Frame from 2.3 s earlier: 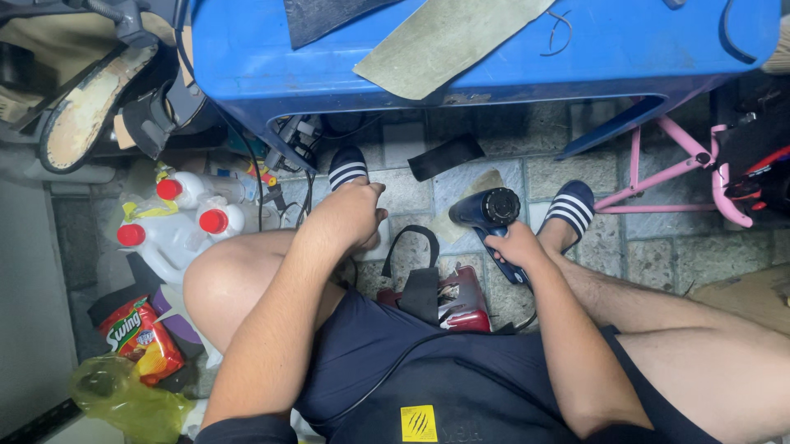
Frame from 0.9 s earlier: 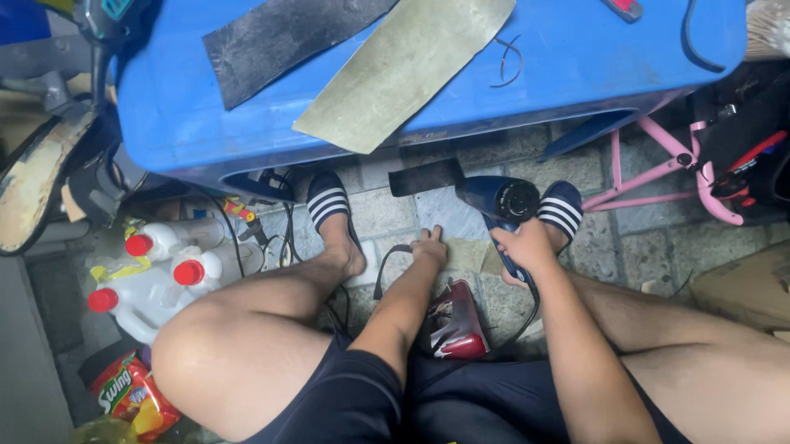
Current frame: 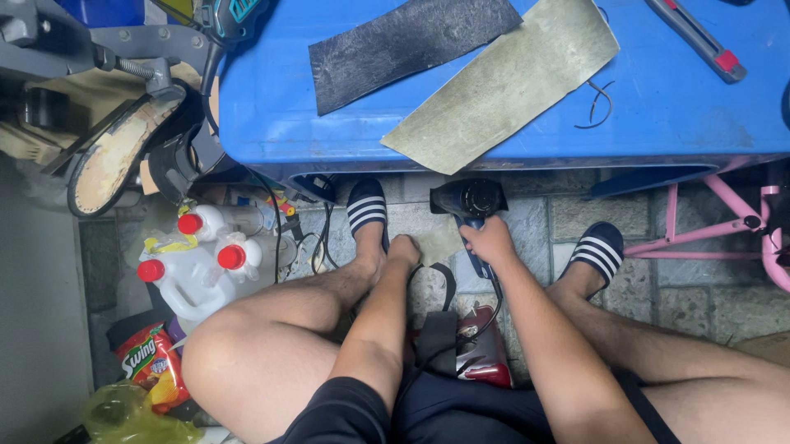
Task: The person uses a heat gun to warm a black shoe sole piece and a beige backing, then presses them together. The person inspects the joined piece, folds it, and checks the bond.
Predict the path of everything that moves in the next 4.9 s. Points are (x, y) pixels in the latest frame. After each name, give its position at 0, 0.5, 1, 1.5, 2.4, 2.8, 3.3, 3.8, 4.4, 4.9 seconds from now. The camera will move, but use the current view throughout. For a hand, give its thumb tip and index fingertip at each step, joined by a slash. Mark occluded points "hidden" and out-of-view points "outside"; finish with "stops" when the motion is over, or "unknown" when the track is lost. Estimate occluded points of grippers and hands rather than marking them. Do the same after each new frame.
dark blue heat gun: (473, 207) (472, 213) (476, 219) (502, 223) (503, 205) (472, 203) (465, 212) (489, 222) (526, 215) (503, 203)
beige backing sheet: (444, 248) (450, 255) (450, 255) (459, 256) (460, 254) (452, 255) (448, 255) (455, 259) (467, 261) (459, 258)
left hand: (417, 246)/(417, 246) (427, 248)/(431, 238) stops
right hand: (463, 229)/(470, 238) (463, 236)/(468, 242) (466, 243)/(472, 251) (489, 243)/(498, 250) (486, 225)/(493, 235) (460, 226)/(469, 237) (456, 238)/(463, 247) (479, 244)/(486, 255) (510, 236)/(515, 244) (486, 224)/(490, 233)

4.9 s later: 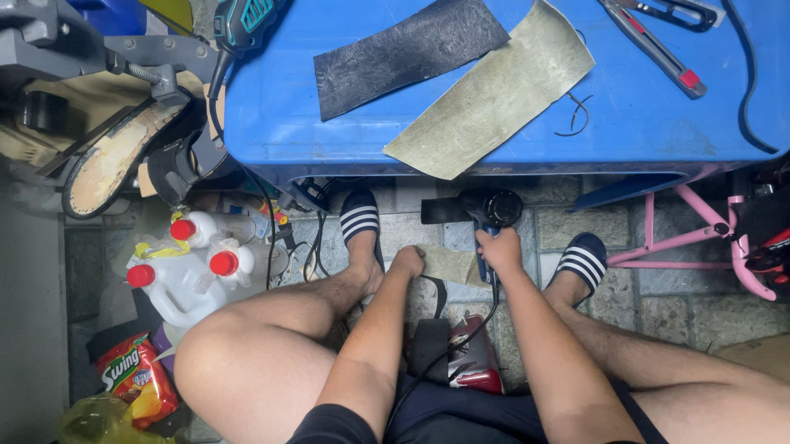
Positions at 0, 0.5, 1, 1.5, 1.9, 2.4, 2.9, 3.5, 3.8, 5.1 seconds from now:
dark blue heat gun: (494, 213) (462, 214) (475, 228) (528, 232) (524, 219) (468, 211) (474, 215) (459, 220) (479, 226) (478, 211)
left hand: (418, 261)/(427, 250) (417, 258)/(423, 249) (376, 219)/(390, 213) (385, 239)/(388, 237) (392, 244)/(394, 240) stops
right hand: (478, 233)/(482, 242) (452, 236)/(458, 244) (464, 256)/(468, 256) (511, 252)/(515, 261) (506, 239)/(510, 251) (458, 232)/(463, 239) (464, 238)/(471, 246) (451, 244)/(456, 249) (471, 249)/(476, 254) (464, 232)/(467, 239)

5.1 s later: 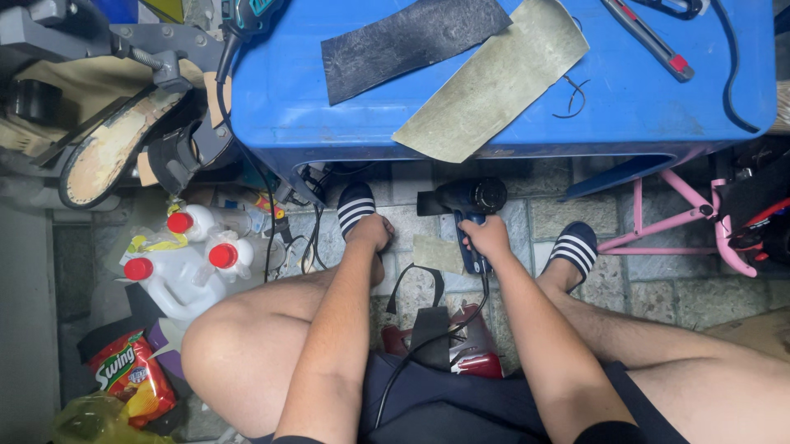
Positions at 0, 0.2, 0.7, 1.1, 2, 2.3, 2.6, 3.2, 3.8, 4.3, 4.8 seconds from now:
dark blue heat gun: (474, 203) (460, 215) (512, 214) (491, 207) (496, 258) (527, 241) (520, 212) (465, 211) (468, 213) (519, 214) (484, 206)
left hand: (386, 236)/(392, 233) (388, 234)/(394, 231) (399, 235)/(394, 235) (406, 236)/(397, 242) (405, 232)/(404, 232) (404, 232)/(404, 232) (396, 234)/(395, 234) (396, 233)/(396, 233) stops
right hand: (461, 224)/(464, 230) (451, 238)/(454, 240) (499, 232)/(505, 241) (474, 223)/(477, 228) (489, 283)/(497, 282) (512, 261)/(522, 264) (501, 229)/(512, 233) (455, 225)/(463, 220) (456, 228)/(465, 224) (506, 230)/(517, 227) (470, 218)/(478, 214)

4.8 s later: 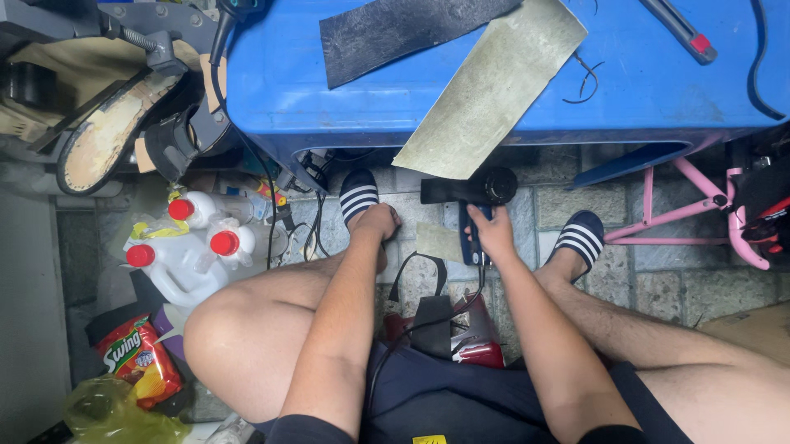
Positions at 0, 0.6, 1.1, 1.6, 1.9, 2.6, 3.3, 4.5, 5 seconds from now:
dark blue heat gun: (484, 196) (452, 199) (506, 202) (484, 189) (461, 222) (508, 238) (514, 179) (529, 193) (529, 193)
beige backing sheet: (441, 242) (441, 242) (441, 242) (441, 242) (441, 242) (441, 242) (460, 204) hidden (371, 273)
left hand: (388, 222)/(396, 224) (386, 222)/(395, 224) (396, 221)/(399, 222) (390, 220)/(392, 221) (390, 222)/(395, 222) (403, 220)/(404, 221) (409, 226)/(408, 226) (417, 206)/(409, 192) (379, 249)/(382, 233)
right hand: (470, 208)/(478, 204) (441, 211)/(451, 205) (492, 219)/(503, 216) (471, 202)/(481, 195) (459, 237)/(465, 233) (503, 260)/(521, 249) (505, 210)/(528, 179) (448, 171)/(456, 153) (462, 166)/(464, 157)

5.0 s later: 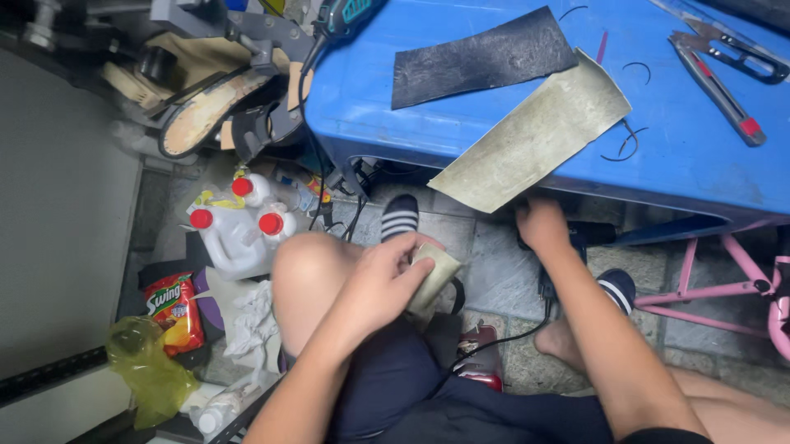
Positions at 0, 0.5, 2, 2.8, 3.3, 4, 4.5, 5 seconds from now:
beige backing sheet: (432, 277) hidden outside outside outside outside outside outside
black sole piece: hidden (693, 385) (565, 423) (559, 382) (558, 375) (555, 373) (552, 374) (549, 377)
left hand: (427, 262)/(432, 249) (401, 300)/(389, 292) (504, 400)/(522, 366) (473, 359)/(466, 347) (471, 357)/(459, 347) (470, 353)/(455, 349) (475, 354)/(449, 327) (488, 356)/(482, 324)
right hand: (518, 203)/(522, 195) (696, 432)/(721, 405) outside (612, 439)/(666, 422) (613, 432)/(668, 417) (609, 425)/(664, 412) stops

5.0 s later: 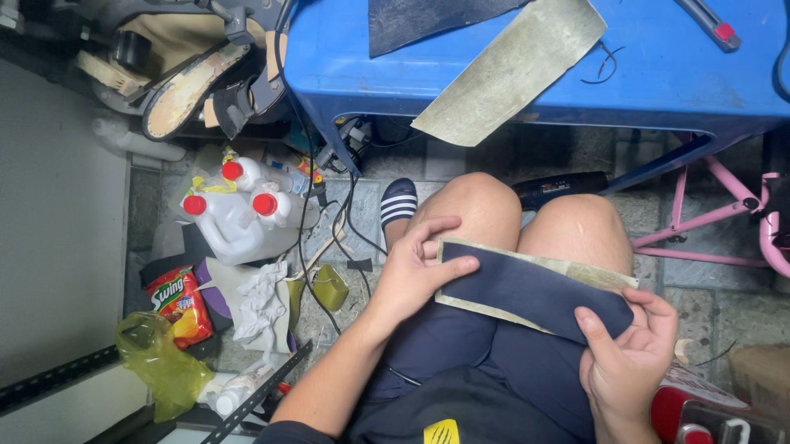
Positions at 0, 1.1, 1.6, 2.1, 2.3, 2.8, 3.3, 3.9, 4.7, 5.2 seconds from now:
beige backing sheet: (543, 270) (539, 286) (531, 283) (539, 281) (545, 282) (558, 283) (561, 282) (567, 279) (562, 269) (558, 255)
black sole piece: (533, 292) (525, 312) (524, 309) (524, 307) (525, 308) (525, 307) (526, 308) (523, 308) (522, 301) (522, 293)
left hand: (468, 260)/(460, 236) (496, 317)/(519, 306) (453, 313)/(507, 288) (494, 318)/(516, 289) (520, 314)/(538, 297) (542, 317)/(558, 294) (548, 314)/(558, 298) (559, 319)/(568, 301) (563, 308)/(572, 292) (581, 280)/(585, 264)
right hand: (583, 316)/(630, 295) (577, 323)/(628, 303) (579, 319)/(630, 298) (577, 318)/(627, 299) (576, 319)/(628, 301) (582, 315)/(634, 299) (585, 314)/(637, 300) (592, 312)/(651, 296) (576, 308)/(594, 283) (573, 299)/(581, 280)

